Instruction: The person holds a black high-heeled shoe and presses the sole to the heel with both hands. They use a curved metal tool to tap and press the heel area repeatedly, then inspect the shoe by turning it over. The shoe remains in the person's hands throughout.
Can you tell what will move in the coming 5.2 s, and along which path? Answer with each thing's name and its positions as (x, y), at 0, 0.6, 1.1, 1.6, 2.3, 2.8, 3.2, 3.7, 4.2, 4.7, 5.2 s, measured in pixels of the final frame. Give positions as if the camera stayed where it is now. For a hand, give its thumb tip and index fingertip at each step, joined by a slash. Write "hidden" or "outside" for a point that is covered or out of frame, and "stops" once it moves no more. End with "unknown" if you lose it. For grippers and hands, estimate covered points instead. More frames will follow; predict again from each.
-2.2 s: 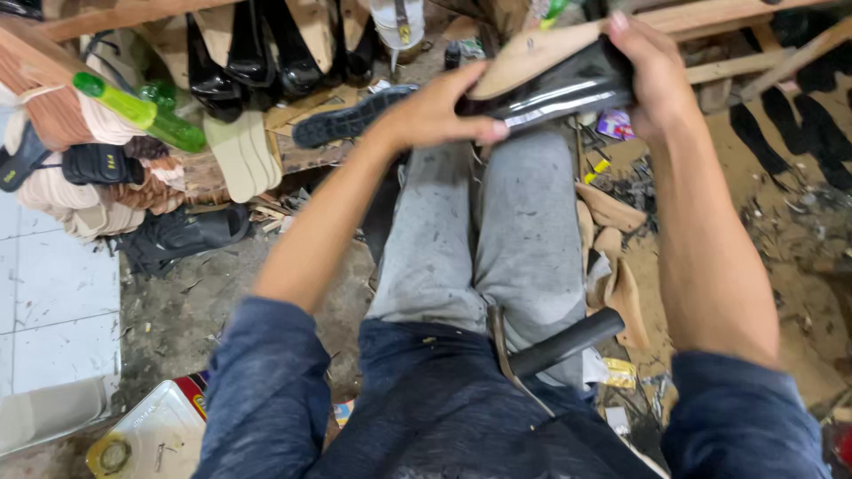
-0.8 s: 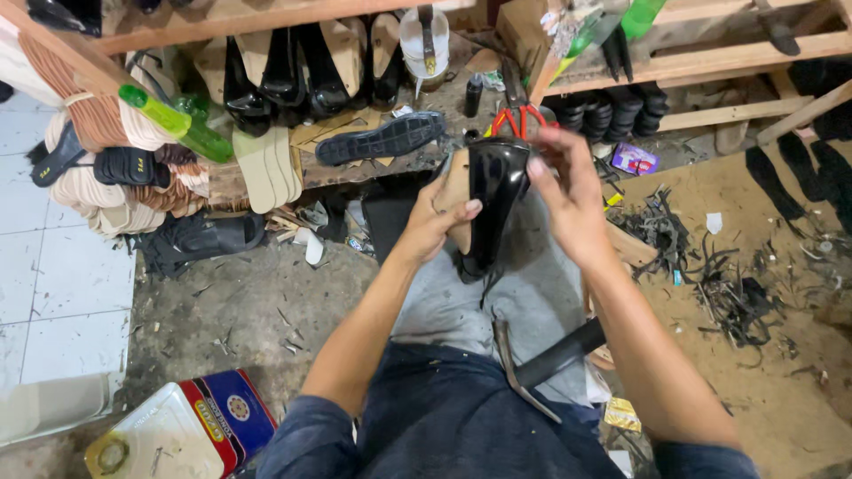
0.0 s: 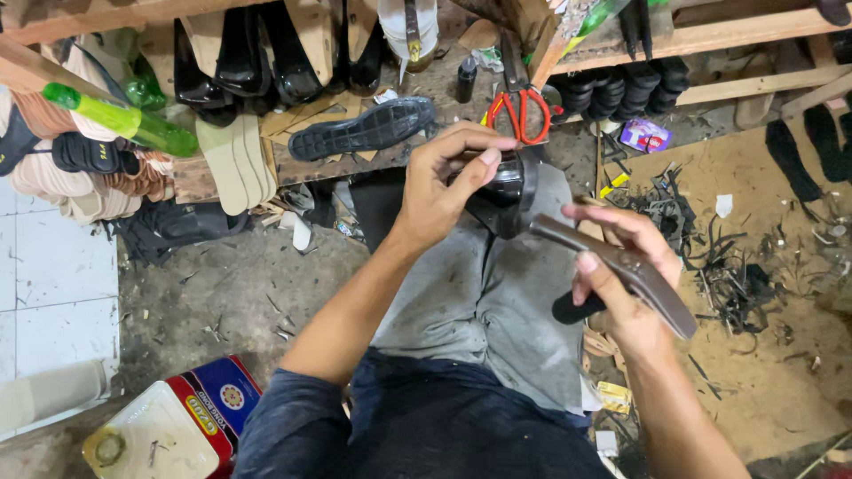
black glossy shoe with sole, on a wooden last: (499, 186) (499, 231) (497, 236) (502, 248) (488, 274) (492, 259) (496, 263) stops
curved metal hammer with black handle: (615, 273) (610, 268) (609, 242) (611, 262) (575, 363) (576, 353) (568, 318) (553, 282) (553, 249) (543, 201) (545, 141)
left hand: (493, 160)/(508, 147) (513, 224)/(511, 213) (510, 240)/(511, 222) (509, 256)/(510, 239) (473, 298)/(467, 266) (493, 295)/(489, 278) (498, 302)/(490, 282) (498, 300)/(490, 283) (499, 301)/(494, 284) (501, 304)/(496, 288) (499, 296)/(498, 285)
right hand: (585, 263)/(593, 232) (596, 276)/(588, 250) (594, 267)/(580, 244) (598, 274)/(579, 255) (574, 340)/(555, 327) (554, 337)/(550, 328) (550, 310)/(546, 304) (545, 275)/(542, 270) (552, 245)/(550, 239) (536, 211)/(538, 207) (515, 185)/(515, 182)

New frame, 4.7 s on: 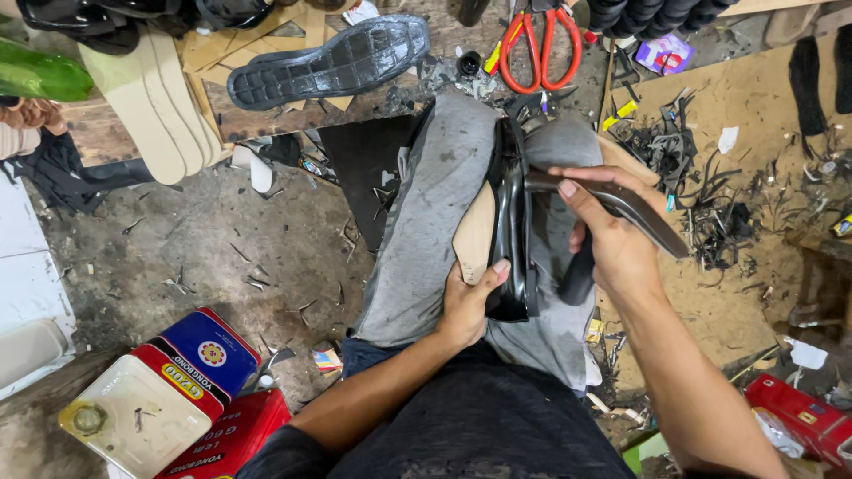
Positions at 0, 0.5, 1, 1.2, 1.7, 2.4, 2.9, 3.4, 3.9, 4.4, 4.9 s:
black glossy shoe with sole, on a wooden last: (503, 224) (501, 224) (494, 216) (496, 216) (525, 172) (530, 151) (530, 146) (523, 149) (521, 146) (524, 143) (539, 148)
curved metal hammer with black handle: (599, 213) (611, 129) (624, 162) (637, 180) (767, 248) (840, 369) (672, 310) (626, 228) (645, 223) (732, 273) (814, 453)
left hand: (500, 267)/(494, 246) (500, 261)/(497, 244) (493, 253)/(491, 234) (493, 260)/(493, 237) (452, 127)/(442, 114) (446, 114)/(441, 110) (448, 106)/(440, 107) (445, 107)/(438, 108) (437, 104)/(433, 104) (440, 96)/(440, 99) (425, 98)/(454, 92)
right hand: (563, 186)/(564, 178) (538, 149)/(538, 143) (570, 134)/(577, 121) (585, 147)/(591, 147) (728, 230)/(745, 201) (680, 334)/(653, 290) (614, 277)/(623, 243) (591, 234)/(590, 221) (630, 241)/(611, 241) (649, 236)/(627, 246) (739, 375)/(682, 310)

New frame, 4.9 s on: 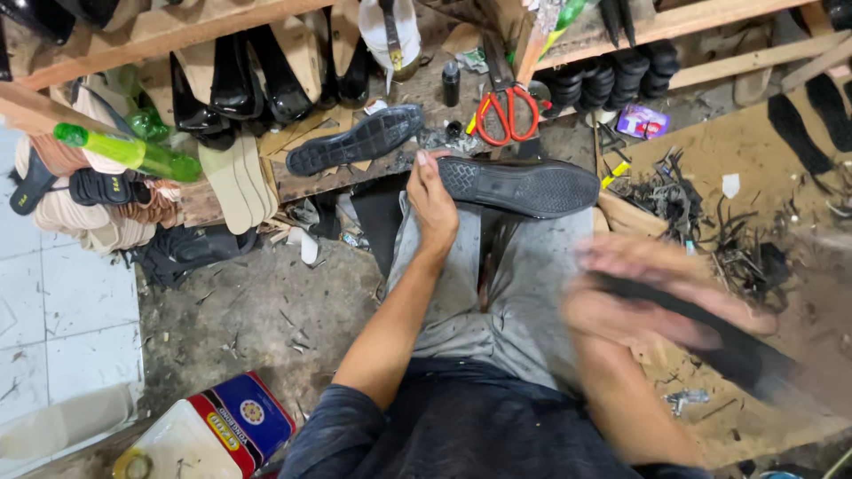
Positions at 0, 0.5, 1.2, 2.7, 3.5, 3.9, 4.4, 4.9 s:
black glossy shoe with sole, on a wooden last: (514, 188) (510, 189) (517, 200) (485, 231) (536, 221) (534, 229) (482, 277) (476, 214)
curved metal hammer with black handle: (732, 353) (634, 329) (545, 258) (548, 392) stops
left hand: (419, 158)/(444, 156) (405, 158)/(447, 156) (416, 153)/(454, 161) (408, 205)/(443, 159) (447, 217)/(440, 183) (440, 215)/(452, 179) (444, 230)/(476, 201) (401, 191)/(432, 171)
right hand: (661, 302)/(612, 262) (523, 253)/(508, 245) (522, 265)/(527, 253) (501, 267)/(516, 211) (615, 248)/(609, 219) (597, 273)/(604, 237) (499, 340)/(518, 311) (507, 285)/(529, 227)

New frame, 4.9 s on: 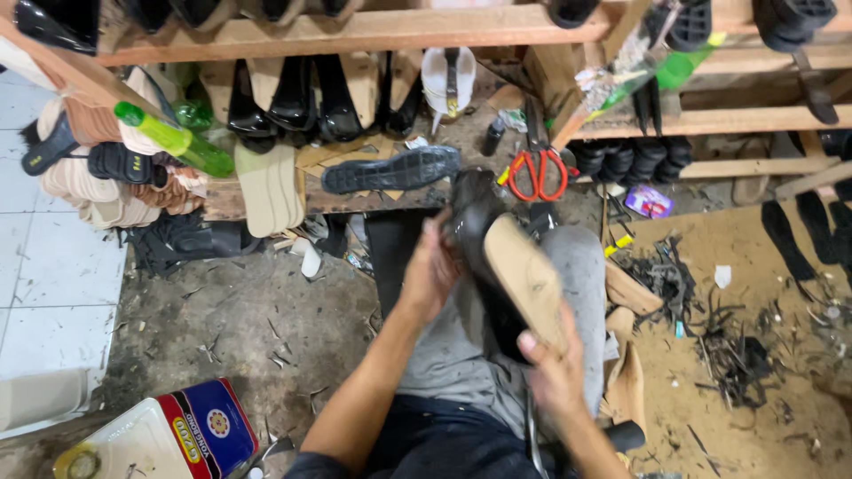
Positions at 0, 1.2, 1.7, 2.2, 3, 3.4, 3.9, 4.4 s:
black glossy shoe with sole, on a wooden last: (506, 266) (505, 2) stops
black glossy shoe without sole, on a wooden last: hidden outside (476, 199) (536, 206) (473, 236) (487, 238) (478, 241) (472, 244)
left hand: (433, 229)/(464, 215) (437, 255)/(454, 244) (412, 183)/(440, 164) (483, 203)/(483, 176) (488, 233)/(466, 180) (504, 249)/(480, 189) (497, 256)/(473, 203) (475, 237)/(475, 203)
right hand: (521, 338)/(547, 285) outside (487, 295)/(506, 237) (603, 272)/(574, 237) (532, 334)/(527, 319) (525, 244)/(536, 226) (510, 230)/(520, 222) (492, 213)/(493, 213)

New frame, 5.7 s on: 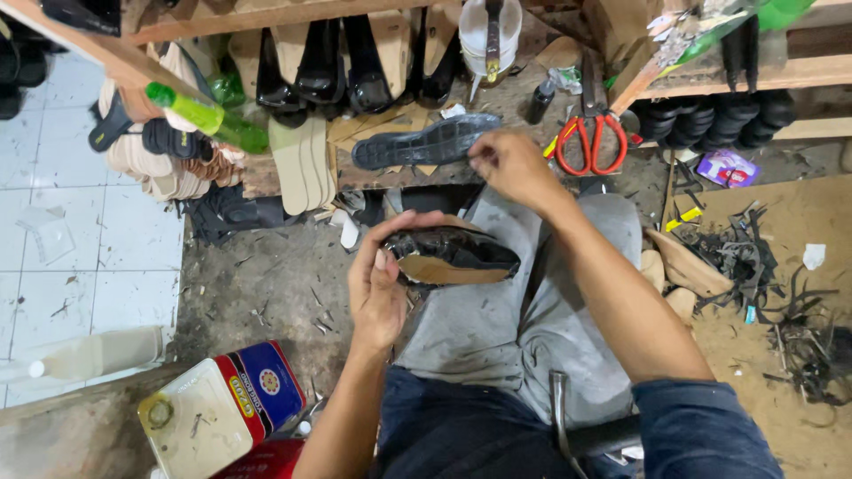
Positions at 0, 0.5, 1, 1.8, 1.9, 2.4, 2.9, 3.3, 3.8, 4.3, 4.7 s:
black glossy shoe without sole, on a wooden last: (450, 257) (445, 234) (469, 224) (490, 246) (504, 256) (510, 278) (480, 259) (481, 268) (508, 278) (519, 292) (507, 275)
metal pincers with black handles: (740, 53) (744, 46) (742, 61) (746, 262) (743, 288) (565, 344) (559, 257) (544, 260) (553, 336) (558, 334) (542, 325)
left hand: (381, 260)/(408, 214) (387, 230)/(412, 196) (427, 214)/(431, 181) (507, 274)/(478, 230) (526, 294)/(495, 236) (517, 313)/(516, 250) (459, 279)/(463, 202) (473, 282)/(471, 215) (499, 307)/(493, 234) (519, 323)/(509, 252) (497, 301)/(488, 231)
right hand: (475, 166)/(477, 154) (716, 58)/(749, 37) (729, 91)/(755, 76) (704, 261)/(726, 255) (690, 282)/(710, 275) (558, 371)/(548, 346) (505, 272)/(532, 242) (503, 256)/(523, 237) (580, 373)/(569, 337) (608, 393)/(592, 356) (551, 359)/(574, 345)

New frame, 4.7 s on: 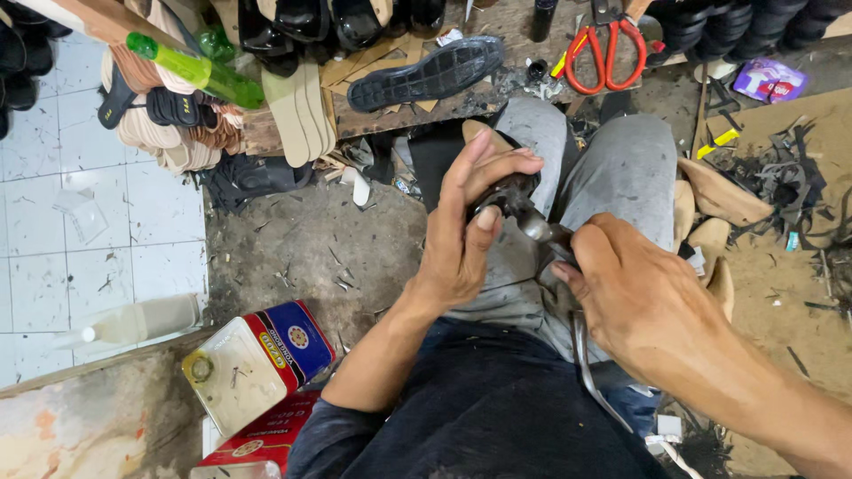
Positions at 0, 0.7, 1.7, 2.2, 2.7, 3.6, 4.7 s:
black glossy shoe without sole, on a wooden last: (503, 184) (503, 179) (506, 136) (481, 132) (471, 138) (457, 163) (452, 158)
metal pincers with black handles: (543, 232) (523, 238) (539, 162) (495, 161) (483, 165) (524, 129) (526, 116)
left hand: (493, 212)/(481, 139) (484, 212)/(472, 142) (485, 136)/(501, 78) (451, 134)/(462, 70) (448, 139)/(465, 77) (457, 169)/(411, 82) (440, 153)/(395, 66)
right hand: (557, 272)/(581, 254) (552, 289)/(565, 272) (565, 210)/(576, 187) (496, 181)/(519, 164) (485, 190)/(507, 178) (472, 161)/(512, 139) (478, 139)/(504, 104)

